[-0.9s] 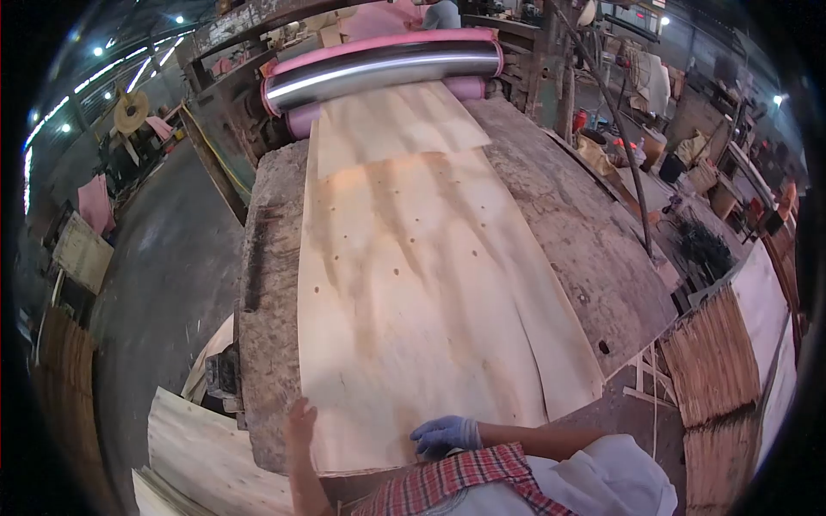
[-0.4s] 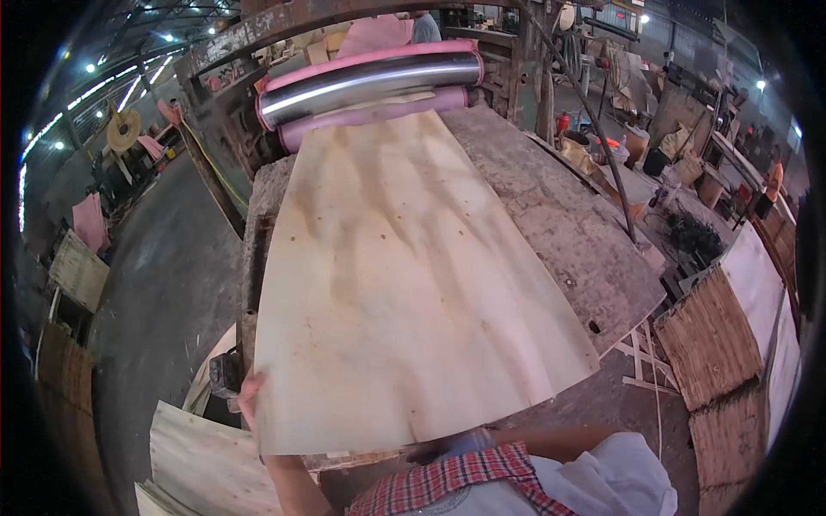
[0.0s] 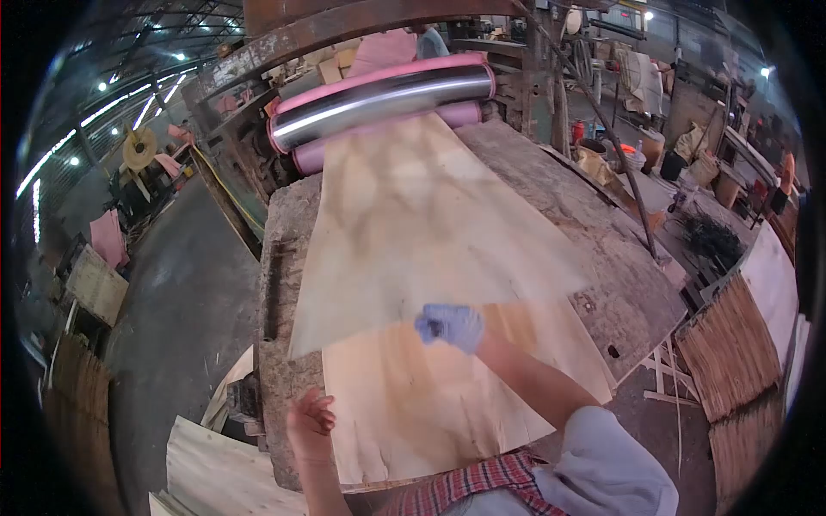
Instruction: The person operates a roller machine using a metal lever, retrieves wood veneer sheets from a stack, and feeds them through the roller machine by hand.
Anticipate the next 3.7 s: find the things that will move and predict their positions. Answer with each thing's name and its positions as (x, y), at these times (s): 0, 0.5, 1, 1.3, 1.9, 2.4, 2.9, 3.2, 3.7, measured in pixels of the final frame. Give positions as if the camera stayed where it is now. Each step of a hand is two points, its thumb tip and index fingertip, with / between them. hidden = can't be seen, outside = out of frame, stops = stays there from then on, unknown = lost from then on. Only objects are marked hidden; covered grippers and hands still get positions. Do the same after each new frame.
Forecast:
pale veneer sheet with small dark knots: (410, 219) (393, 172) (393, 172) hidden hidden hidden hidden hidden hidden
pale streaked veneer sheet with three knots: (445, 384) (429, 312) (425, 310) (421, 284) (400, 184) (400, 184) hidden hidden hidden
brown stained veneer sheet: hidden hidden hidden (400, 467) (400, 467) (424, 315) (411, 305) (416, 258) (404, 180)
left hand: (291, 400)/(316, 393) (346, 436)/(337, 425) (325, 433)/(327, 415) (270, 411)/(293, 394) (357, 422)/(347, 412) (357, 436)/(356, 420) (281, 414)/(305, 398) (293, 411)/(320, 396) (330, 416)/(355, 407)
right hand: (428, 319)/(421, 329) (439, 425)/(431, 427) (439, 488)/(424, 488) (456, 435)/(436, 438) (431, 370)/(423, 370) (429, 491)/(415, 487) (439, 447)/(421, 455) (431, 376)/(423, 388) (409, 357)/(402, 358)

